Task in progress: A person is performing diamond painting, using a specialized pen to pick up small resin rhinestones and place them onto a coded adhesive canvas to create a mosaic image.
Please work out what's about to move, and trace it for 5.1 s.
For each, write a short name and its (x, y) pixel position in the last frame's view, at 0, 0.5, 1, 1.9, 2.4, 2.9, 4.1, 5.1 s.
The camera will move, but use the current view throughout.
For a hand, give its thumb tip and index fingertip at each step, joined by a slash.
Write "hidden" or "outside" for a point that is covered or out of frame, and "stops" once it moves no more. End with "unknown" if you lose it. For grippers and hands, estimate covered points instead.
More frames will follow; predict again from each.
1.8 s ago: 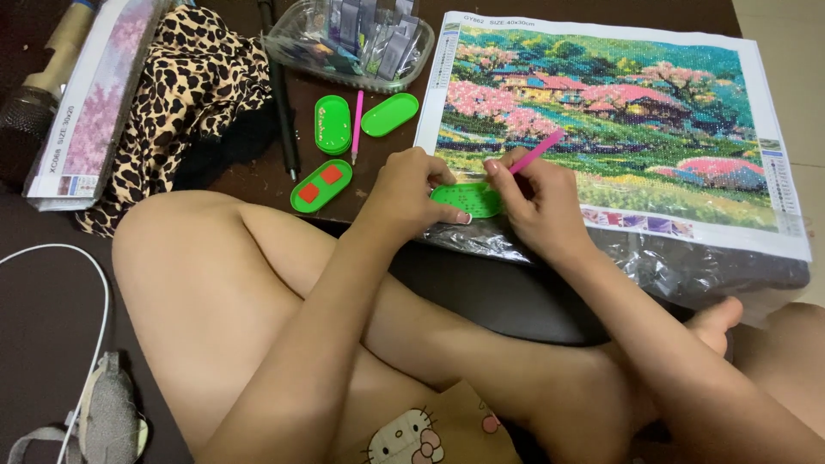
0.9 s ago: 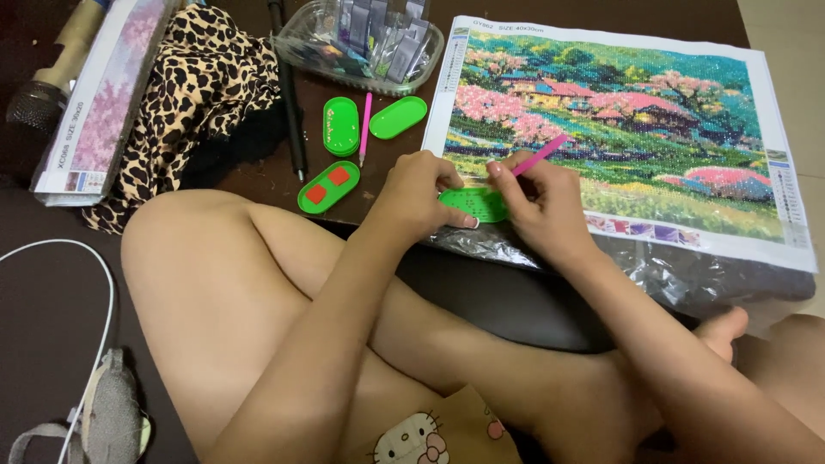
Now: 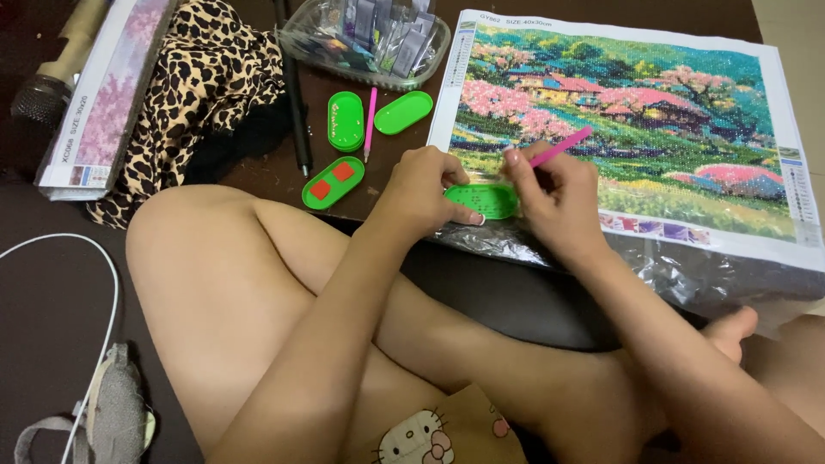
pink diamond painting pen: (549, 153) (519, 128) (513, 130) (513, 130) (510, 130) (526, 125) (576, 150) (515, 139)
right hand: (509, 150)/(504, 179) (482, 128)/(485, 147) (475, 133)/(481, 154) (476, 132)/(478, 152) (476, 136)/(480, 151) (489, 126)/(489, 142) (538, 138)/(528, 164) (477, 143)/(479, 155)

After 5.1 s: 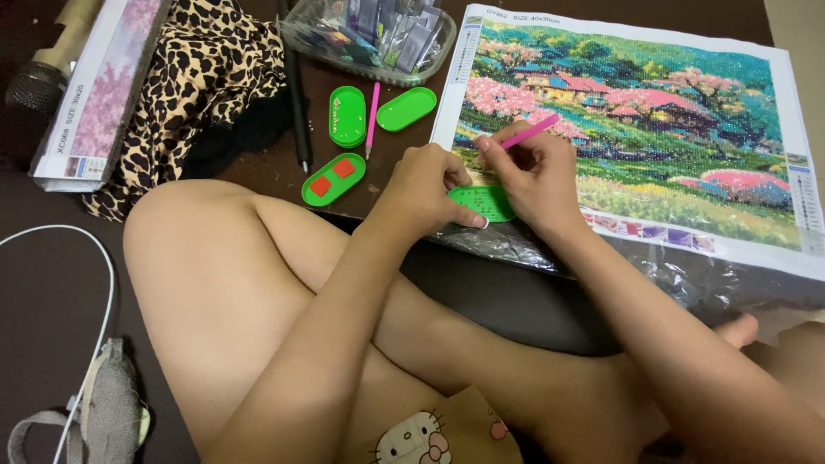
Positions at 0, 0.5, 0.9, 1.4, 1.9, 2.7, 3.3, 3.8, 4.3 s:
pink diamond painting pen: (520, 138) (515, 139) (511, 143) (521, 139) (513, 141) (548, 166) (532, 177) (570, 149) (540, 133)
right hand: (481, 141)/(484, 154) (478, 146)/(479, 154) (475, 148)/(478, 156) (483, 140)/(482, 149) (475, 146)/(480, 154) (510, 166)/(507, 168) (496, 175)/(494, 190) (529, 137)/(517, 159) (506, 126)/(500, 146)

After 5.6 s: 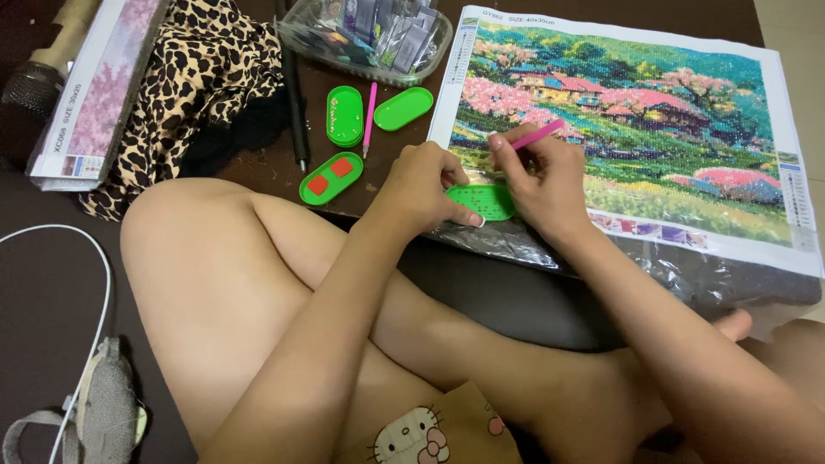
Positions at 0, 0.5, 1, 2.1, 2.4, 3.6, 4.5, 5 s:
pink diamond painting pen: (527, 139) (546, 135) (532, 148) (530, 146) (536, 144) (521, 146) (526, 154) (524, 157)
right hand: (494, 138)/(489, 151) (513, 125)/(501, 143) (496, 150)/(495, 173) (489, 152)/(492, 174) (497, 149)/(495, 171) (489, 144)/(491, 157) (487, 157)/(491, 181) (487, 159)/(489, 185)

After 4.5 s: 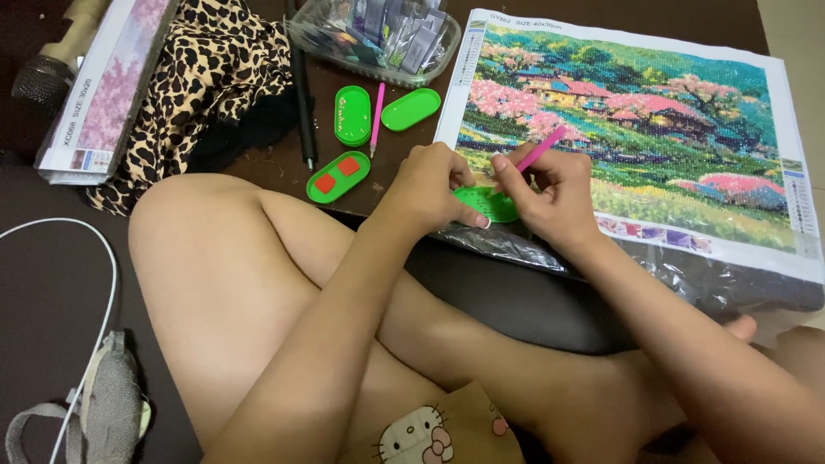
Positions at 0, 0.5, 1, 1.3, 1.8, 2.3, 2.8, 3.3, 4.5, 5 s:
pink diamond painting pen: (532, 156) (530, 159) (553, 140) (550, 139) (543, 138) (544, 140) (519, 164) (509, 172) (617, 186) (627, 185)
green oval tray with dark rhinestones: (486, 205) (486, 205) (486, 204) (486, 204) (486, 204) (486, 205) (484, 206) (481, 206) (491, 206) (511, 200)
left hand: (477, 227)/(468, 186) (477, 227)/(469, 187) (478, 227)/(469, 186) (478, 227)/(469, 187) (478, 227)/(469, 186) (479, 227)/(470, 187) (476, 226)/(469, 187) (477, 230)/(469, 189) (488, 232)/(474, 191) (500, 222)/(498, 184)
right hand: (494, 159)/(497, 183) (493, 161)/(494, 187) (516, 136)/(506, 165) (516, 129)/(506, 152) (509, 134)/(504, 154) (511, 133)/(503, 153) (494, 151)/(488, 150) (490, 156)/(489, 163) (593, 163)/(558, 182) (604, 163)/(580, 179)

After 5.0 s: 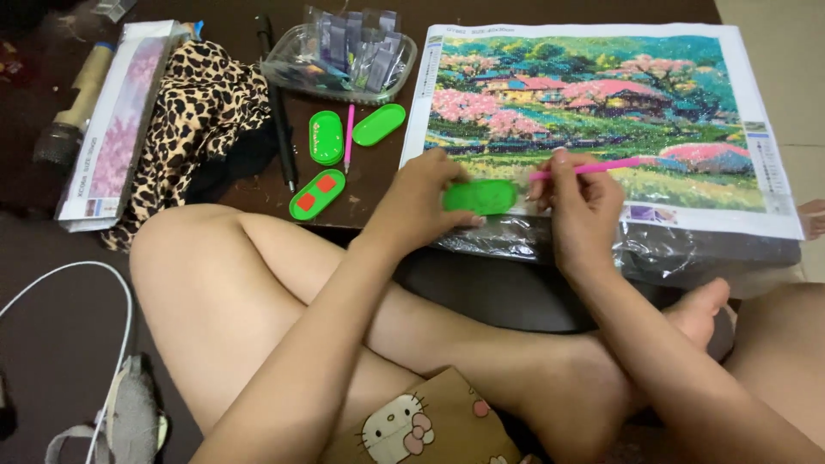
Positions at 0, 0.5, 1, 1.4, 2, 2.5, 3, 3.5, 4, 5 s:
pink diamond painting pen: (586, 169) (571, 137) (533, 160) (536, 159) (527, 155) (537, 151) (537, 144) (536, 145) (542, 143) (521, 167)
left hand: (472, 219)/(466, 184) (491, 220)/(480, 180) (488, 222)/(478, 182) (488, 222)/(478, 182) (487, 224)/(477, 182) stops
right hand: (561, 150)/(542, 169) (534, 128)/(526, 153) (501, 163)/(499, 178) (504, 158)/(502, 175) (497, 157)/(497, 178) (507, 150)/(504, 169) (506, 140)/(505, 159) (502, 144)/(503, 163) (512, 140)/(507, 154) (498, 159)/(496, 172)

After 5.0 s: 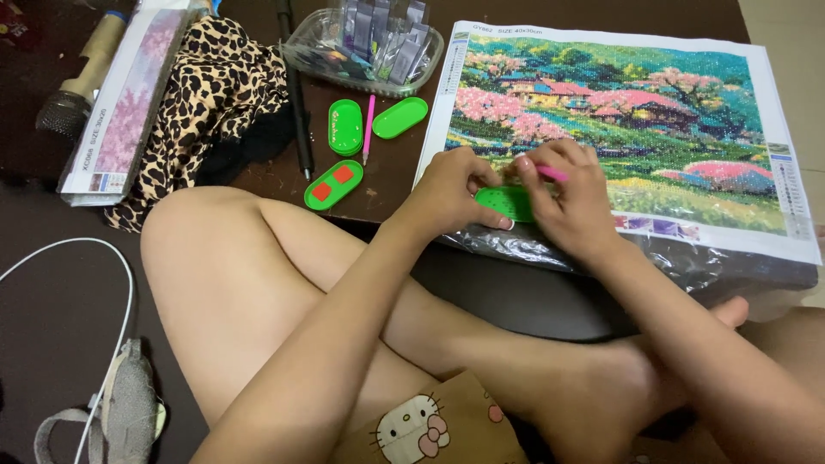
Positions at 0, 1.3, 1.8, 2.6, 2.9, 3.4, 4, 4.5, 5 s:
pink diamond painting pen: (544, 170) (592, 245) (612, 244) (656, 162) (636, 172) (625, 173) (621, 132) (593, 135) (584, 137)
green oval tray with dark rhinestones: (507, 204) (503, 212) (523, 194) (553, 199) (551, 198) stops
left hand: (503, 231)/(494, 188) (496, 235)/(490, 193) (517, 217)/(506, 181) (546, 221)/(537, 182) (544, 219)/(535, 182) (545, 222)/(535, 182) (545, 225)/(535, 183) stops
right hand: (523, 161)/(518, 174) (549, 267)/(562, 205) (557, 253)/(580, 192) (618, 157)/(611, 151) (600, 166)/(593, 182) (594, 169)/(591, 182) (583, 131)/(580, 144) (563, 134)/(560, 150) (555, 139)/(556, 153)

